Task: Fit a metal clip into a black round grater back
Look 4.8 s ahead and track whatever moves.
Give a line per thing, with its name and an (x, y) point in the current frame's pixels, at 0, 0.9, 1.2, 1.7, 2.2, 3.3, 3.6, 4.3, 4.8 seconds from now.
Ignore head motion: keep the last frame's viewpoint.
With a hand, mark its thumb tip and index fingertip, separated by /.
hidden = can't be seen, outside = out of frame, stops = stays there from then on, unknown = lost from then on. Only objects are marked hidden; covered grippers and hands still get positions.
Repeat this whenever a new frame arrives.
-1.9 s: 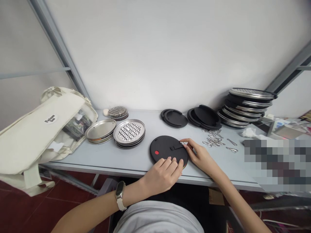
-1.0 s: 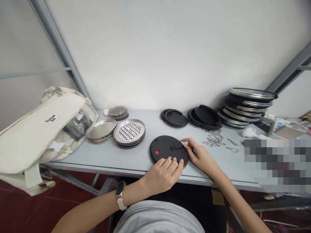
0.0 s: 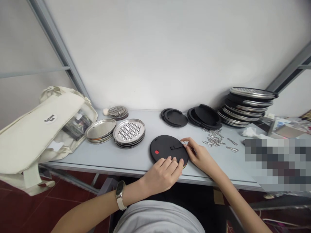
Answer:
right hand: (185, 145)/(181, 142) (186, 143)/(184, 140) (185, 144)/(185, 145) (186, 144)/(185, 147) (186, 144)/(183, 145) (187, 145)/(180, 140) (186, 145)/(179, 141) (185, 145)/(181, 143) (185, 146)/(181, 144)

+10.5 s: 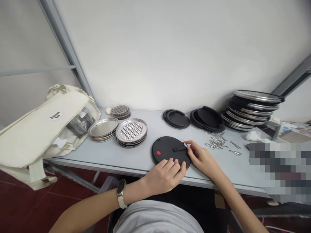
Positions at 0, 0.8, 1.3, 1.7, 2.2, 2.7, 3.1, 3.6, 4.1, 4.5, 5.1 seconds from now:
right hand: (187, 148)/(183, 145) (187, 149)/(184, 147) (186, 149)/(183, 147) (187, 149)/(184, 148) (187, 149)/(184, 148) (187, 149)/(184, 147) (188, 148)/(184, 146) (189, 145)/(190, 150) (190, 145)/(189, 148) (188, 146)/(183, 144) (187, 147)/(183, 145)

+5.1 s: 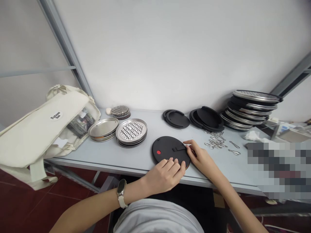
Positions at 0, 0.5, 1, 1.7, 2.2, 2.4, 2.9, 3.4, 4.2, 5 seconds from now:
right hand: (187, 147)/(183, 145) (187, 147)/(185, 146) (187, 147)/(185, 147) (190, 144)/(190, 142) (188, 146)/(186, 146) (188, 145)/(184, 143) (188, 147)/(184, 147) stops

